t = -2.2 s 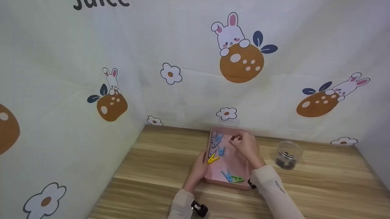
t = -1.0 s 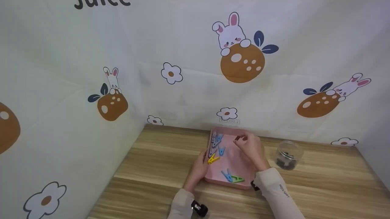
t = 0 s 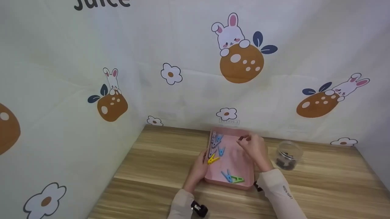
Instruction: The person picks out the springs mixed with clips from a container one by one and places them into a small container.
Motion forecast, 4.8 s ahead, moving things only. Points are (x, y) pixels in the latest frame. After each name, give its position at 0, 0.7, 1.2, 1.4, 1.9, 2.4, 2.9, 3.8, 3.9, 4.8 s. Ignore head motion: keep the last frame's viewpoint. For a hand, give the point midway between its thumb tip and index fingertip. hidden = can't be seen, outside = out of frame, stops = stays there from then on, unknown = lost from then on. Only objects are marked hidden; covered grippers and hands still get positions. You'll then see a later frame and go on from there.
small dark metal spring: (241, 139) (244, 138) (247, 138) (249, 138) (251, 138) (252, 140) (254, 142) (257, 144) (257, 144) (260, 145)
right hand: (238, 141) (241, 141) (244, 141) (246, 140) (248, 141) (250, 142) (251, 144) (254, 147) (255, 147) (259, 148)

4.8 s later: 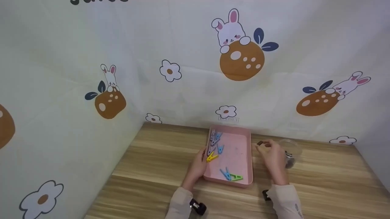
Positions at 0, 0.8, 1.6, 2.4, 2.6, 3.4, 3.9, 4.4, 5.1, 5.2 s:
small dark metal spring: (260, 143) (263, 142) (266, 142) (271, 142) (272, 142) (277, 142) (281, 144) (285, 144) (290, 145) (291, 145)
right hand: (258, 146) (261, 145) (263, 144) (267, 144) (268, 144) (273, 145) (277, 146) (281, 146) (287, 147) (287, 147)

